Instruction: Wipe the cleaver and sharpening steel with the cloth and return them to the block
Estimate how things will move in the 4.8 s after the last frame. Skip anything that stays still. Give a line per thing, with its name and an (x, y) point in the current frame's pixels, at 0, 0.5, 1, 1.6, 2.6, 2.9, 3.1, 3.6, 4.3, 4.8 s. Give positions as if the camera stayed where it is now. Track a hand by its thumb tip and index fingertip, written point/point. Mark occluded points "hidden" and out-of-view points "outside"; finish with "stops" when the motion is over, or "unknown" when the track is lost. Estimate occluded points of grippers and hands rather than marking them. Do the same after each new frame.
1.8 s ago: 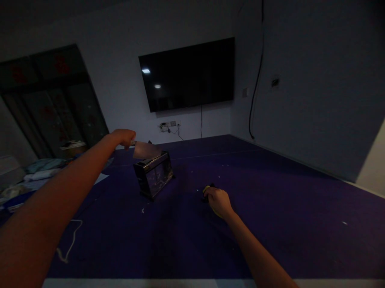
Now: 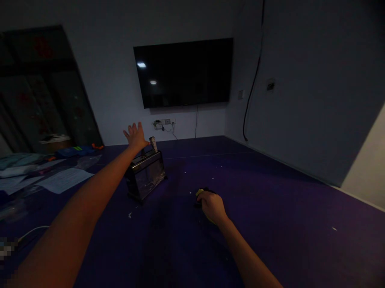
black-handled sharpening steel: (143, 152) (144, 142) (145, 125) (212, 192) (205, 180) (191, 181) (190, 183) (199, 181) (202, 184) (201, 185)
yellow and grey cloth: (201, 197) (201, 197) (203, 204) (203, 200) (205, 211) (213, 194) (215, 198) (204, 218) stops
right hand: (204, 200)/(196, 202) (205, 200)/(197, 202) (207, 197)/(199, 198) (212, 189)/(203, 195) (203, 192)/(201, 182) (224, 182)/(220, 177) (222, 182)/(220, 175) (196, 197)/(193, 193) (195, 196)/(196, 195) (197, 198)/(197, 195)

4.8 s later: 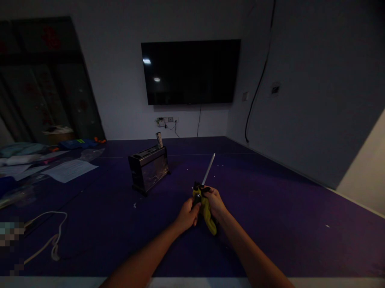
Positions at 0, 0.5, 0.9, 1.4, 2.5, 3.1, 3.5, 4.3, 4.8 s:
black-handled sharpening steel: (205, 181) (206, 181) (206, 180) (205, 182) (208, 180) (210, 182) (211, 184) (210, 185) (212, 189)
yellow and grey cloth: (206, 210) (207, 210) (206, 209) hidden (209, 208) (211, 205) stops

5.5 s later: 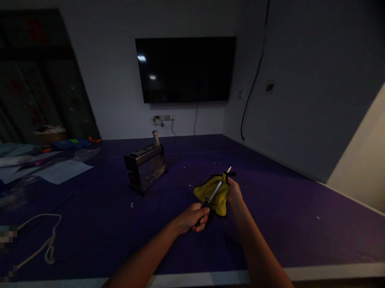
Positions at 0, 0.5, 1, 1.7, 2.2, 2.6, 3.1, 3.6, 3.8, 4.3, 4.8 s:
black-handled sharpening steel: (214, 193) (218, 200) (220, 202) (220, 201) (215, 193) (138, 142) (119, 150) (119, 150) (117, 149) (117, 147) (135, 124)
yellow and grey cloth: (215, 194) (223, 194) (226, 193) (226, 194) stops
left hand: (210, 209)/(206, 215) (214, 216)/(208, 221) (212, 215)/(211, 222) (212, 218)/(207, 223) (206, 207)/(202, 214) (139, 168)/(135, 166) (96, 156)/(100, 150) (94, 153)/(99, 148) (93, 151)/(98, 146) (95, 146)/(100, 141) (134, 113)/(138, 117)
right hand: (224, 178)/(221, 178) (234, 178)/(231, 177) (238, 179)/(234, 177) (239, 178)/(236, 178) (248, 182)/(249, 183) (251, 181)/(251, 183) (249, 182)/(250, 183) stops

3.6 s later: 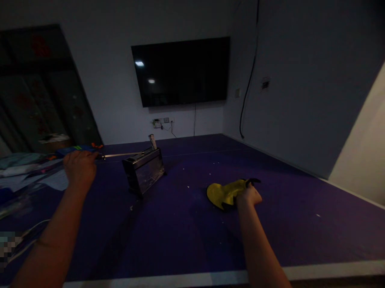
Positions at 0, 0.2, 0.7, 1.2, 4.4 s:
cleaver with patterned metal handle: (153, 142) (153, 142) (153, 142) (153, 142) (191, 133)
black-handled sharpening steel: (116, 155) (115, 154) (114, 152) (130, 129) (169, 131)
yellow and grey cloth: (227, 194) (227, 194) (227, 195) (226, 194) (274, 204)
black knife block: (144, 171) (144, 171) (144, 171) (144, 171) (173, 163)
left hand: (92, 159)/(97, 154) (91, 158)/(96, 152) (92, 153)/(98, 148) (129, 119)/(133, 123) (151, 150)/(152, 143)
right hand: (247, 182)/(248, 184) (247, 182)/(248, 184) (247, 182)/(248, 184) (247, 183)/(248, 185) (192, 166)/(196, 147)

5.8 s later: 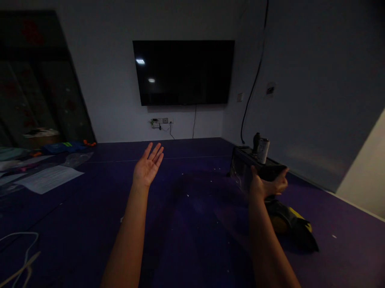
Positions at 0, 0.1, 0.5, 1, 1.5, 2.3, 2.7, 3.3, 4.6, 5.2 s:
left hand: (149, 150)/(154, 143) (158, 157)/(155, 147) (158, 163)/(153, 156) (166, 165)/(183, 161) (201, 172)/(199, 164) (161, 189)/(161, 206) (163, 190)/(160, 205) (161, 193)/(160, 208) unknown
right hand: (252, 167)/(286, 171) (251, 167)/(286, 170) (250, 166)/(288, 166) (172, 175)/(163, 169) unknown

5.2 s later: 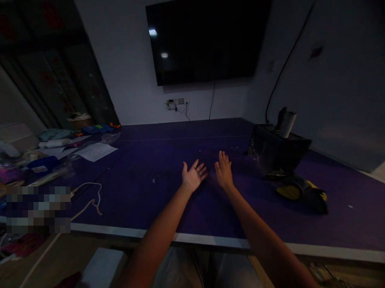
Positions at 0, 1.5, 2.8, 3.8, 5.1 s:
cleaver with patterned metal handle: (288, 125) (288, 125) (230, 121) (179, 118) (178, 120)
black-handled sharpening steel: (280, 119) (280, 119) (210, 116) (167, 120) (167, 123)
black knife block: (277, 151) (277, 151) (205, 148) (170, 145) (171, 147)
left hand: (184, 162)/(200, 159) (180, 155)/(182, 164) (188, 132)/(183, 126) (163, 137)/(151, 138) (152, 128)/(147, 127)
right hand: (215, 164)/(219, 152) (274, 139)/(319, 144) (228, 137)/(228, 127) (263, 122)/(259, 118) (289, 187)/(292, 184)

